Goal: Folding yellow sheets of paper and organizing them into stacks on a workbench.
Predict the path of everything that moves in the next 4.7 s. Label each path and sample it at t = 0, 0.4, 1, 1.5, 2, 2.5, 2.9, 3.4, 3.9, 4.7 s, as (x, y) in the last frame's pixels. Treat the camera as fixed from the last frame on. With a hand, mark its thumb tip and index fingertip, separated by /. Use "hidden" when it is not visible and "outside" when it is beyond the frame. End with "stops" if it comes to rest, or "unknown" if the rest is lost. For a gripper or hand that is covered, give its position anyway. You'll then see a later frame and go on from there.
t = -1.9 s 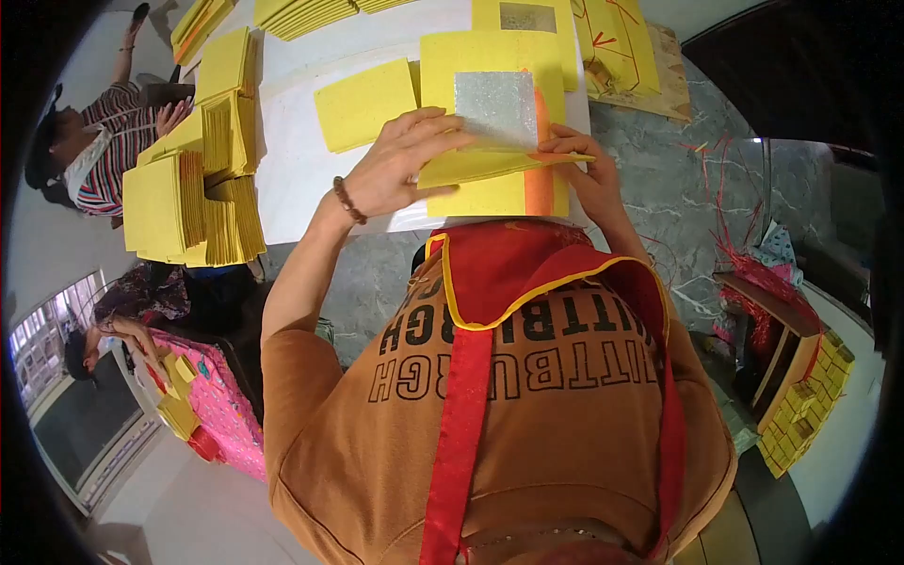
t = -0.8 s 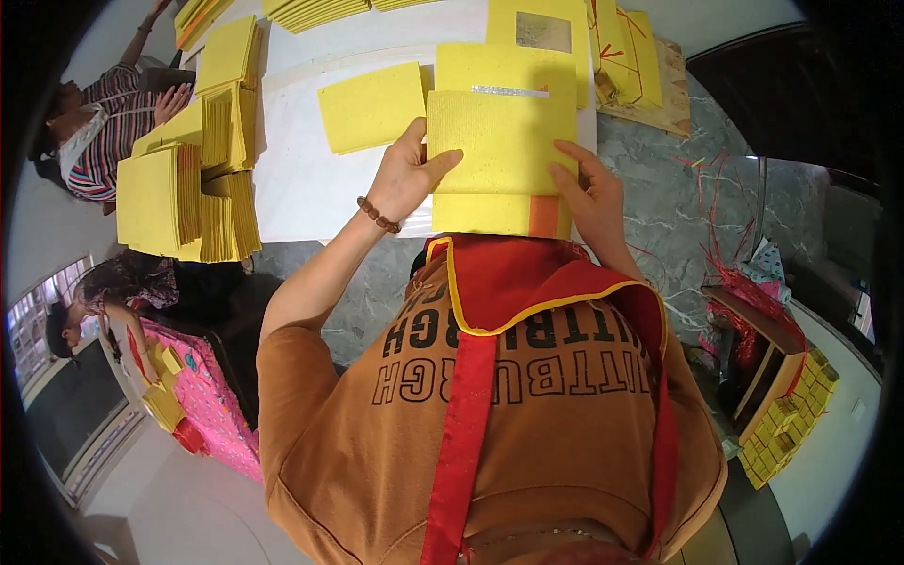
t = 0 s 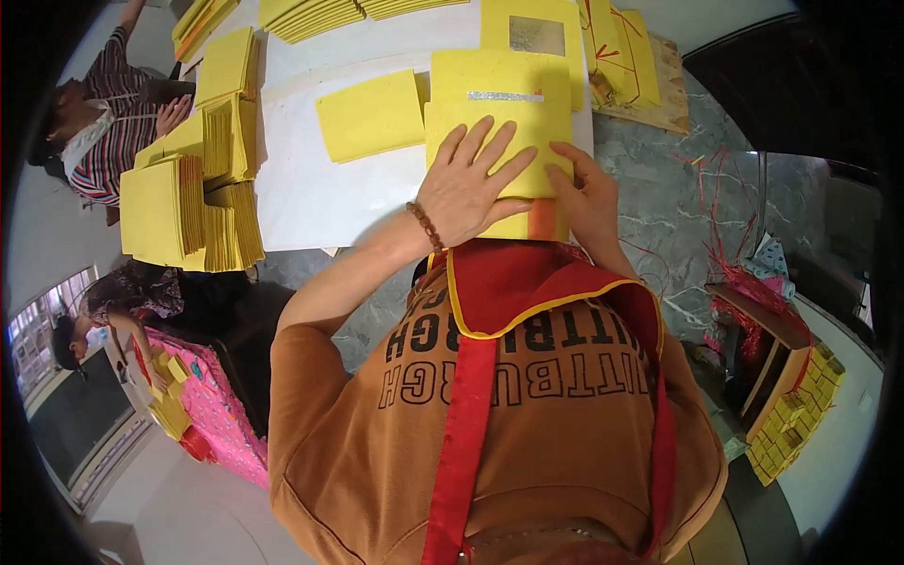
yellow paper sheet with silver foil: (499, 148) (499, 152) (506, 143) (371, 108) (386, 113) (377, 109) stops
right hand: (551, 170)/(553, 149) (530, 229)/(526, 191) (563, 202)/(592, 154) (545, 206)/(544, 175) (546, 208)/(543, 179) (557, 188)/(551, 175) (570, 175)/(551, 170) (570, 170)/(550, 168) (552, 189)/(550, 171) (550, 190)/(551, 167)

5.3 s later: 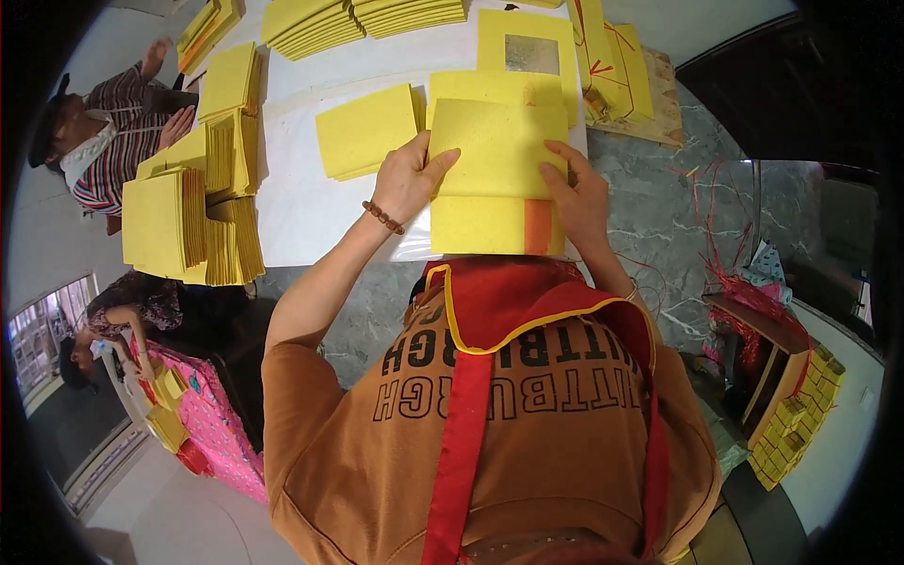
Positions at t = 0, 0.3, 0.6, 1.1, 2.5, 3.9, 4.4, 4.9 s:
yellow paper sheet with silver foil: (499, 148) (499, 151) (495, 155) (498, 154) (373, 127) (364, 123) stops
left hand: (453, 154)/(442, 156) (483, 155)/(479, 114) (502, 178)/(510, 153) (489, 192)/(508, 158) (369, 161)/(398, 124) (491, 241)/(498, 220) (490, 214)/(488, 210) (483, 204)/(482, 205)
right hand: (543, 169)/(546, 149) (543, 169)/(545, 149) (541, 174)/(544, 152) (520, 214)/(520, 170) (559, 189)/(559, 167) (549, 189)/(539, 176) (558, 185)/(540, 175) (569, 183)/(541, 177)

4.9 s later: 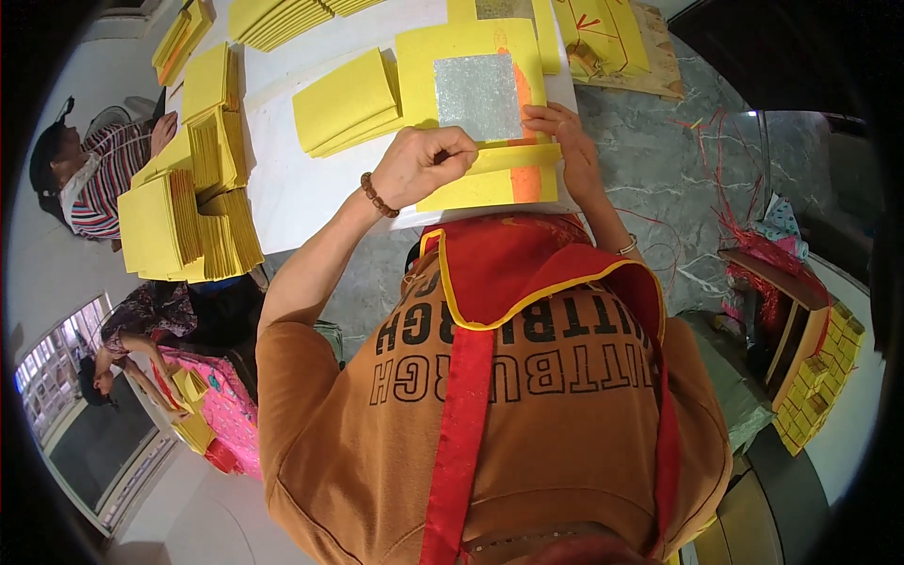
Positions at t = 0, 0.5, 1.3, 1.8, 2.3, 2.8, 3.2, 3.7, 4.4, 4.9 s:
yellow paper sheet with silver foil: (472, 102) (475, 101) (476, 118) (474, 113) (471, 109) (472, 112) (471, 108) (340, 98) stops
left hand: (465, 157)/(465, 159) (431, 183)/(445, 144) (426, 131)/(430, 128) (423, 119)/(417, 126) (479, 123)/(469, 74) (495, 155)/(498, 103) (466, 143)/(486, 99) (335, 124)/(348, 86) (350, 137)/(359, 80) (475, 207)/(489, 172)
right hand: (556, 127)/(526, 124) (533, 149)/(521, 136) (532, 119)/(538, 92) (523, 116)/(527, 98) (523, 113)/(526, 103) (514, 187)/(507, 147) (569, 130)/(552, 114) (562, 134)/(548, 125) (537, 150)/(533, 138) (544, 142)/(535, 135)

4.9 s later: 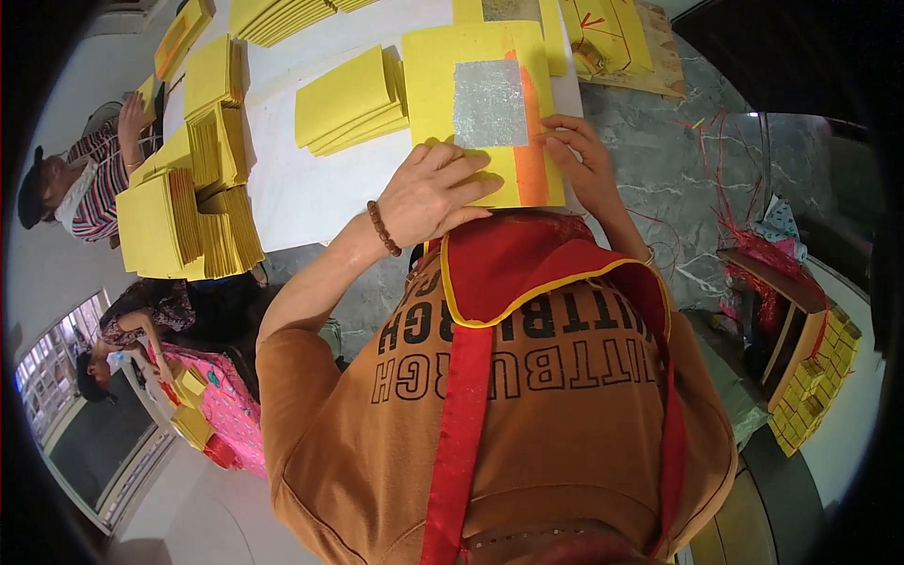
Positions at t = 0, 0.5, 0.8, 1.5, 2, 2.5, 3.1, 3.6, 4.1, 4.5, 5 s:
yellow paper sheet with silver foil: (480, 113) (481, 104) (482, 102) (481, 100) (486, 138) (486, 95) (484, 94) (483, 97) (482, 96) (428, 66) (351, 96)
left hand: (479, 211)/(495, 176) (472, 184)/(477, 176) (470, 179)/(470, 176) (448, 182)/(461, 151) (419, 170)/(451, 154) (432, 114)/(421, 123) (491, 129)/(493, 76) (501, 152)/(511, 100) (485, 142)/(511, 107) (397, 102)/(419, 59) (354, 134)/(362, 97)
right hand: (550, 146)/(540, 139) (549, 143)/(540, 137) (548, 142)/(540, 136) (540, 153)/(537, 134) (546, 178)/(536, 160) (535, 117)/(542, 83) (535, 111)/(540, 86) (527, 134)/(545, 90) (542, 132)/(544, 94) (577, 125)/(572, 101) (555, 134)/(556, 109)

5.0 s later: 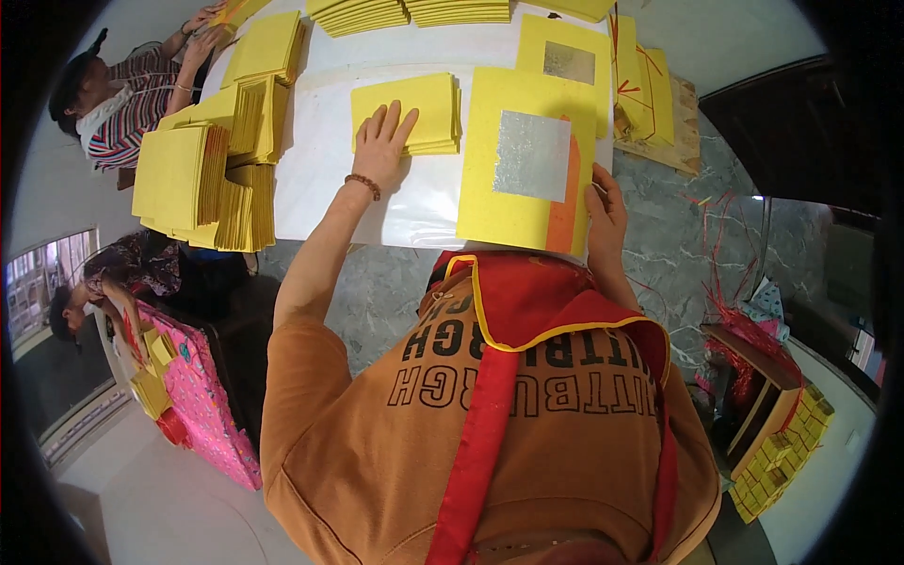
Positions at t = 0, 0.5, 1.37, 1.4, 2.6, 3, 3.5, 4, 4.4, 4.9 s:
yellow paper sheet with silver foil: (527, 161) (527, 161) (536, 163) (535, 164) (532, 154) (537, 158) (539, 140) (536, 121) (528, 116) (529, 118)
left hand: (395, 146)/(414, 112) (384, 148)/(400, 95) (518, 230)/(524, 221) (517, 227)/(522, 219) (508, 204)/(508, 205) (473, 206)/(504, 168) (482, 153)/(469, 155) (487, 114)/(461, 128) (483, 113)/(465, 111) (539, 189)/(556, 138)
right hand: (587, 189)/(591, 167) (577, 199)/(584, 177) (580, 185)/(576, 174) (580, 185)/(576, 174) (574, 216)/(576, 177) (565, 204)/(575, 177) (575, 184)/(579, 171) (576, 143)/(588, 124) (574, 136)/(587, 125) (571, 144)/(594, 127)

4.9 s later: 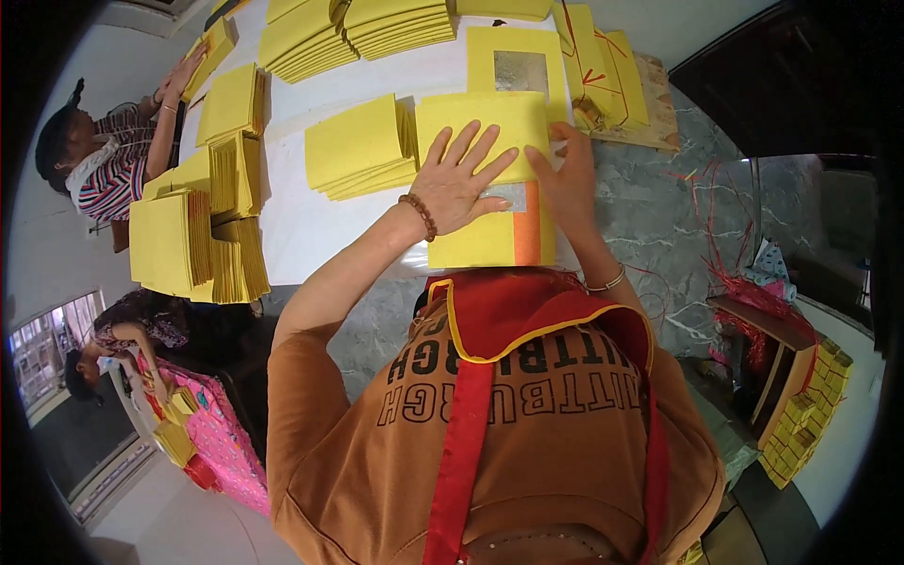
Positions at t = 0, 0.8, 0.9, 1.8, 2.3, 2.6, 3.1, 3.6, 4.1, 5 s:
yellow paper sheet with silver foil: (483, 137) (486, 137) (483, 138) (370, 147) (360, 144) stops
left hand: (507, 204)/(516, 150) (480, 172)/(496, 136) (474, 169)/(491, 133) (371, 189)/(390, 148) (372, 183)/(381, 136) (461, 238)/(479, 198) (490, 267)/(506, 230) (487, 236)/(489, 230) (482, 227)/(482, 227) (459, 243)/(483, 219)
right hand: (533, 153)/(554, 131) (545, 162)/(551, 139) (551, 162)/(557, 140) (542, 177)/(550, 151) (555, 178)/(562, 154) (548, 182)/(564, 152) (554, 172)/(553, 150) (542, 185)/(541, 169) (546, 183)/(542, 169) (535, 220)/(536, 209)

